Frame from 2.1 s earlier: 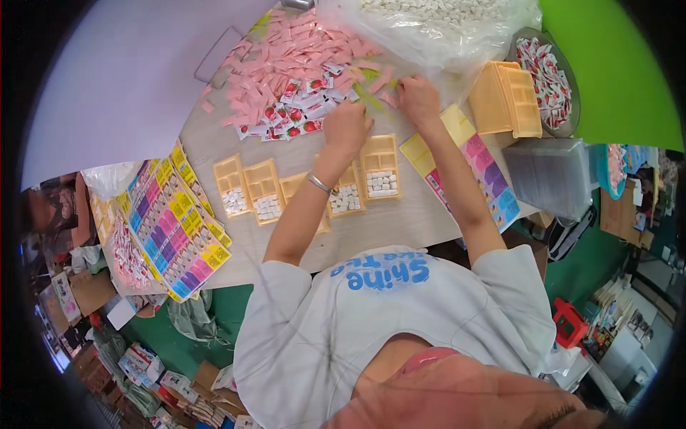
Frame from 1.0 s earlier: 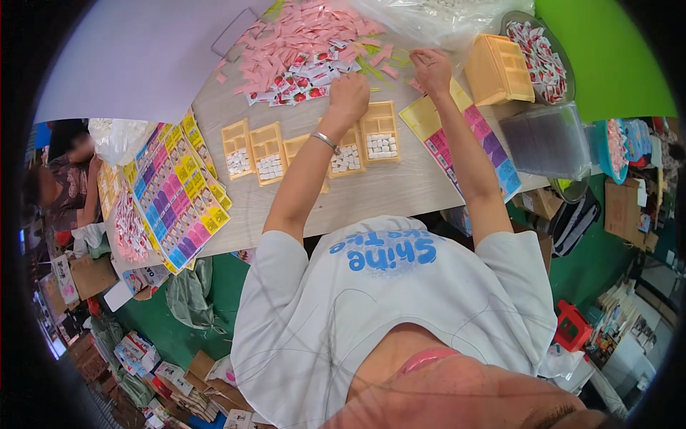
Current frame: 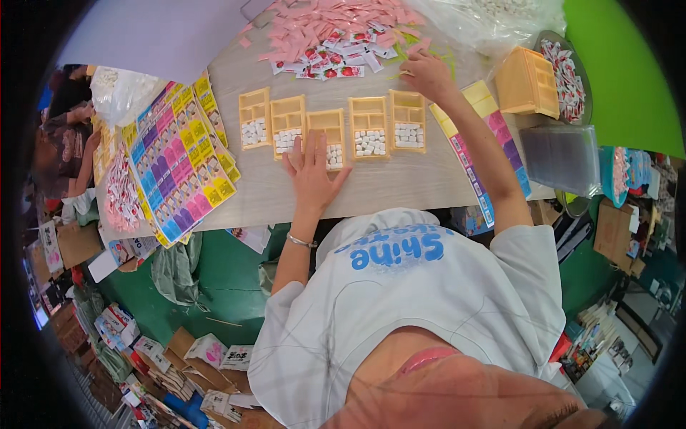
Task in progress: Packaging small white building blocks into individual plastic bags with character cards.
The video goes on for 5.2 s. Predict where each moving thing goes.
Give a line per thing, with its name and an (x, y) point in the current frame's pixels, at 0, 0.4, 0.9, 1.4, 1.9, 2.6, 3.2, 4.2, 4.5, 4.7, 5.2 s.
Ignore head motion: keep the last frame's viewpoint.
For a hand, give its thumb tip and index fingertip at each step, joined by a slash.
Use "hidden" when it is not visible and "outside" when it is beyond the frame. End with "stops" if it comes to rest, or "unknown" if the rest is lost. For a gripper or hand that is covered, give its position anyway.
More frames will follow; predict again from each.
yellow compartment tray: (254, 119) (254, 119) (254, 119) (254, 119) (254, 119) (254, 119) (273, 126) (281, 151) stops
yellow compartment tray: (288, 128) (288, 128) (288, 128) (288, 128) (288, 128) (302, 131) (317, 138) stops
left hand: (350, 168)/(324, 136) (352, 162)/(323, 133) (377, 166)/(371, 141) (376, 166)/(372, 142) (364, 158)/(348, 130) (339, 149)/(310, 119) (303, 141)/(283, 120) (328, 165)/(300, 139) (318, 164)/(289, 143) (306, 158)/(279, 139) (285, 162)/(256, 149)
right hand: (412, 76)/(413, 72) (401, 71)/(404, 69) (381, 100)/(382, 97) (423, 71)/(426, 73) (434, 69)/(439, 69) (352, 99)/(352, 95) (416, 54)/(419, 50) (346, 106)/(341, 101) (330, 107)/(327, 103) (396, 57)/(397, 54) (363, 79)/(364, 77)

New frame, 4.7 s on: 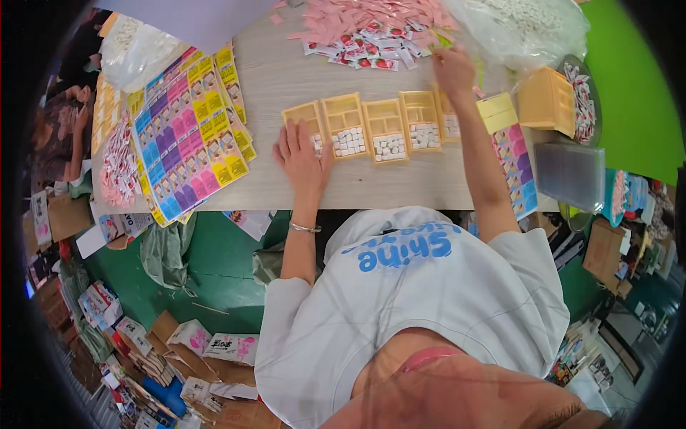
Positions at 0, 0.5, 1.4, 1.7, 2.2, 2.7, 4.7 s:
small pink packet: hidden hidden hidden hidden (310, 100) (305, 110) (299, 114)
left hand: (327, 143)/(302, 121) (305, 145)/(277, 128) (316, 76)/(308, 63) (313, 40)/(309, 37) (312, 98)/(307, 99) (309, 98)/(306, 95) (352, 112)/(349, 107)
right hand: (428, 56)/(430, 53) (396, 72)/(398, 70) (354, 25)/(353, 19) (349, 40)/(354, 36) (356, 100)/(354, 96) (340, 54)/(344, 51) (425, 100)/(425, 95)

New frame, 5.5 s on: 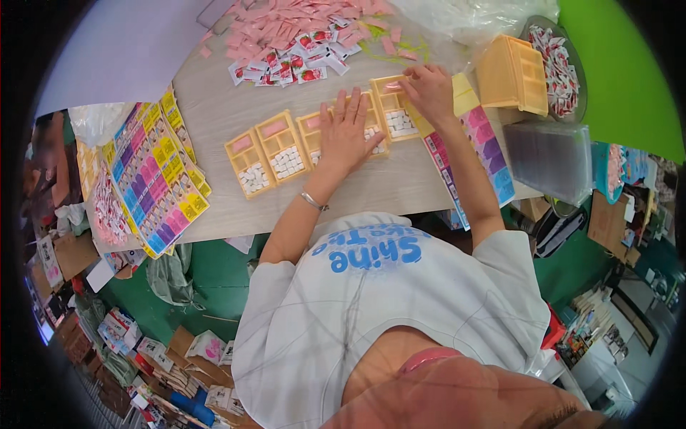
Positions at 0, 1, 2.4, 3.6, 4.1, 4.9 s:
strawberry print sachet: hidden hidden hidden hidden (324, 45) (316, 122)
left hand: (382, 133)/(365, 94) (318, 79)/(313, 71) (351, 116)/(358, 109) (356, 120)/(354, 103) (314, 155)/(293, 120) (338, 154)/(316, 122)
right hand: (401, 81)/(405, 78) (346, 68)/(356, 60) (395, 92)/(393, 89) (393, 83)/(390, 76) (328, 47)/(333, 43) (328, 68)/(333, 67)

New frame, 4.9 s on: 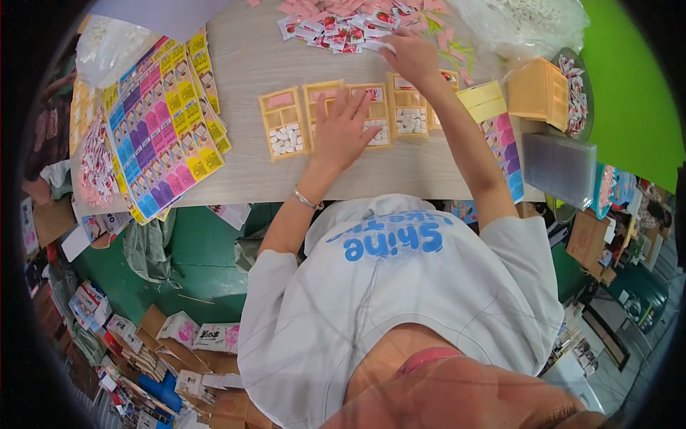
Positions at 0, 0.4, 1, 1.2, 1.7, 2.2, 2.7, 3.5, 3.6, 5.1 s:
strawberry print sachet: (377, 46) (381, 63) (364, 184) (364, 184) (361, 172) (328, 94) stops
strawberry print sachet: hidden hidden hidden hidden hidden hidden (344, 43) (278, 99) (277, 98) (291, 93)
left hand: (378, 131)/(363, 94) (372, 119)/(361, 88) (326, 119)/(323, 114) (353, 185)/(344, 174) (365, 183)/(359, 179) (311, 120)/(304, 110) (325, 114)/(309, 82) (285, 133)/(245, 115) (289, 133)/(252, 112) (313, 153)/(296, 117)
right hand: (384, 47)/(386, 47) (383, 69)/(386, 67) (364, 94)/(358, 87) (384, 170)/(371, 163) (374, 178)/(365, 173) (338, 87)/(339, 87) (338, 48)/(351, 45) (290, 90)/(293, 86) (291, 90)/(293, 85) (396, 118)/(401, 88)

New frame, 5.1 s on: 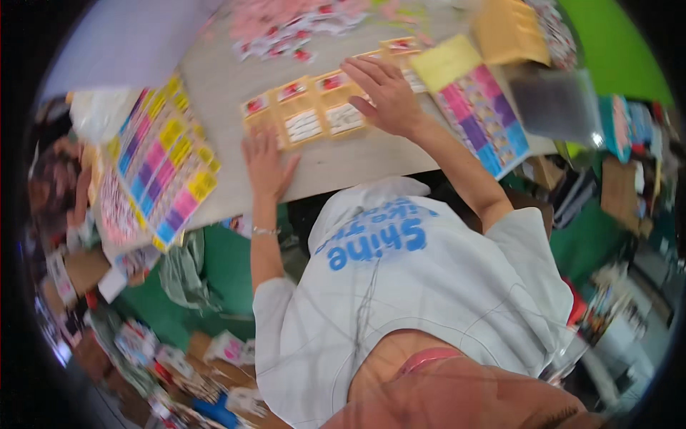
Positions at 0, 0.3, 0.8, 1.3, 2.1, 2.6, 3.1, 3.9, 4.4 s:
yellow compartment tray: (407, 64) (407, 64) (407, 64) (407, 64) (407, 64) (407, 64) (405, 77) stops
colorful character card: (472, 105) (474, 104) (472, 122) stops
clear plastic lid: hidden hidden hidden hidden (577, 94) (434, 95) (406, 79) stops
left hand: (297, 153)/(273, 123) (316, 135)/(290, 102) (413, 104)/(412, 74) (425, 103)/(415, 62) (435, 110)/(432, 73) (432, 102)/(428, 86) (411, 93)/(408, 69) (382, 96)/(371, 67) (392, 116)/(375, 76)
right hand: (358, 99)/(352, 68) (462, 134)/(473, 100) (451, 130)/(479, 114) (577, 106)/(587, 101) (584, 102)/(581, 103) (461, 93)/(453, 100) (419, 81)/(428, 84) (498, 64)/(509, 56) (587, 106)/(582, 107)

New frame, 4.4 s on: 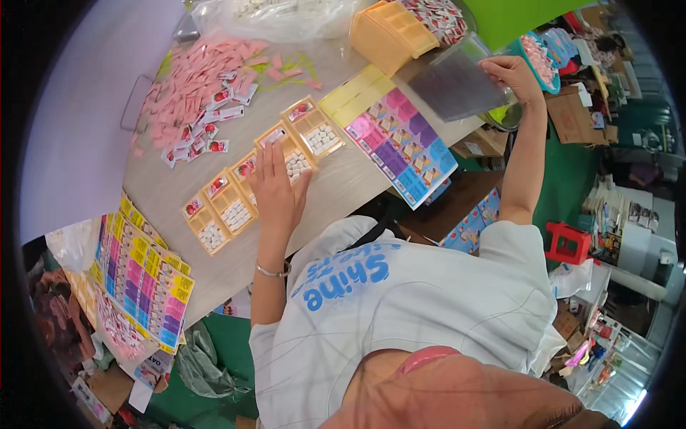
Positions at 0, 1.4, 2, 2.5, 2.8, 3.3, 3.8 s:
yellow compartment tray: (285, 153) (277, 153) (272, 144) (275, 140) (275, 139) (275, 139) (274, 133)
strawberry print sachet: (272, 136) (268, 139) hidden hidden hidden (264, 119) (263, 114)
clear plastic lid: (482, 64) (280, 152) (272, 144) (275, 141) (275, 139) (276, 138) (275, 132)
left hand: (308, 172)/(278, 143) (320, 155)/(286, 133) (289, 129)/(262, 112) (263, 115)/(253, 112) (259, 112)/(255, 110) (263, 115)/(259, 111) (267, 116)/(259, 105)
right hand: (484, 63)/(481, 66) (479, 56)/(488, 50) (472, 56)/(474, 51) (478, 62)/(476, 61) (479, 58)/(478, 60) (485, 56)/(486, 60) (483, 52)/(482, 47)

